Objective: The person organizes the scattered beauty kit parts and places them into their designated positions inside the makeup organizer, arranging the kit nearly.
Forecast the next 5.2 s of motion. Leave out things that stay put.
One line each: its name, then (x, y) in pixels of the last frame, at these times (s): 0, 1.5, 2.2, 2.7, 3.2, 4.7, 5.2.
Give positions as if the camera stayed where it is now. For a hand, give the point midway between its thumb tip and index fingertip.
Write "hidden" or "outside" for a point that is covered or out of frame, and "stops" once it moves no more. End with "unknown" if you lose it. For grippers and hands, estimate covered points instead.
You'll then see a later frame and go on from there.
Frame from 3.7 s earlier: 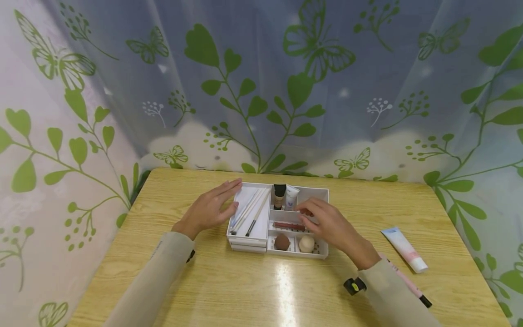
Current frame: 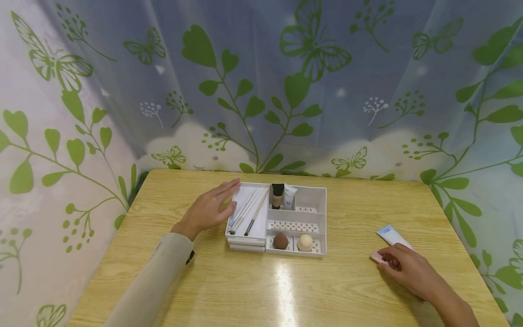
pink tube with black cap: (384, 263) (380, 252) (359, 226) (350, 214) (344, 205) (313, 193) (307, 197)
right hand: (371, 255) (364, 240) (349, 212) (344, 202) (340, 194) (313, 186) (306, 187)

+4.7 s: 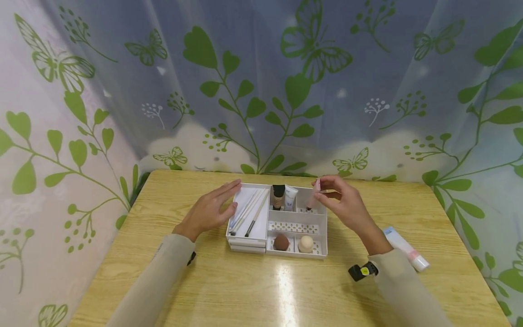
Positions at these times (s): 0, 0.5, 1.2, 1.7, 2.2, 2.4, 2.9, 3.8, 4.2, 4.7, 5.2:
pink tube with black cap: (314, 194) (308, 198) (302, 200) stops
right hand: (314, 187) (307, 188) (301, 191) (302, 192) (314, 189) (322, 189) (346, 192) (371, 213) (380, 223) (386, 232) (386, 236)

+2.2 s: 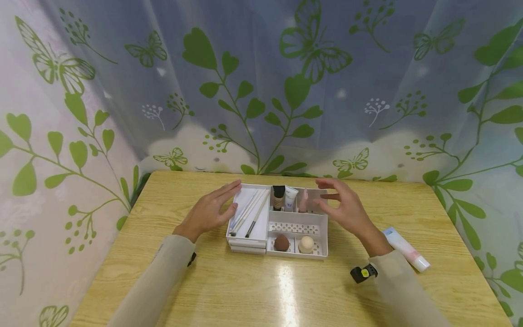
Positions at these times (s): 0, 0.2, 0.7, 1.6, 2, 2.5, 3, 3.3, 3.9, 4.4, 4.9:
white tube with blue end and pink band: (407, 249) (407, 249) (407, 249) (407, 249) (407, 249) (401, 247) (400, 244) (399, 243) (398, 238) (398, 225) (389, 222)
right hand: (314, 190) (322, 189) (346, 193) (372, 213) (381, 223) (387, 233) (387, 237) (388, 238) (387, 232) (388, 220) (381, 213)

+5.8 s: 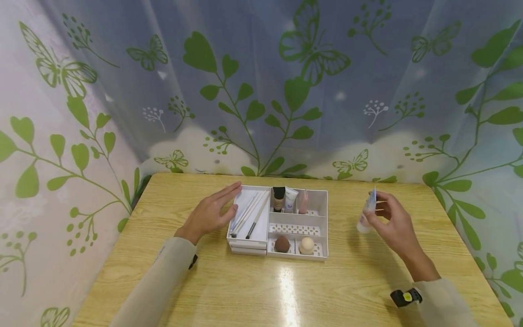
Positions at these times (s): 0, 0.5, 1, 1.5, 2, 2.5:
white tube with blue end and pink band: (368, 212) (358, 206) (348, 198) (342, 190) (323, 194) hidden
right hand: (362, 201) (354, 195) (345, 190) (338, 184) (323, 186) unknown

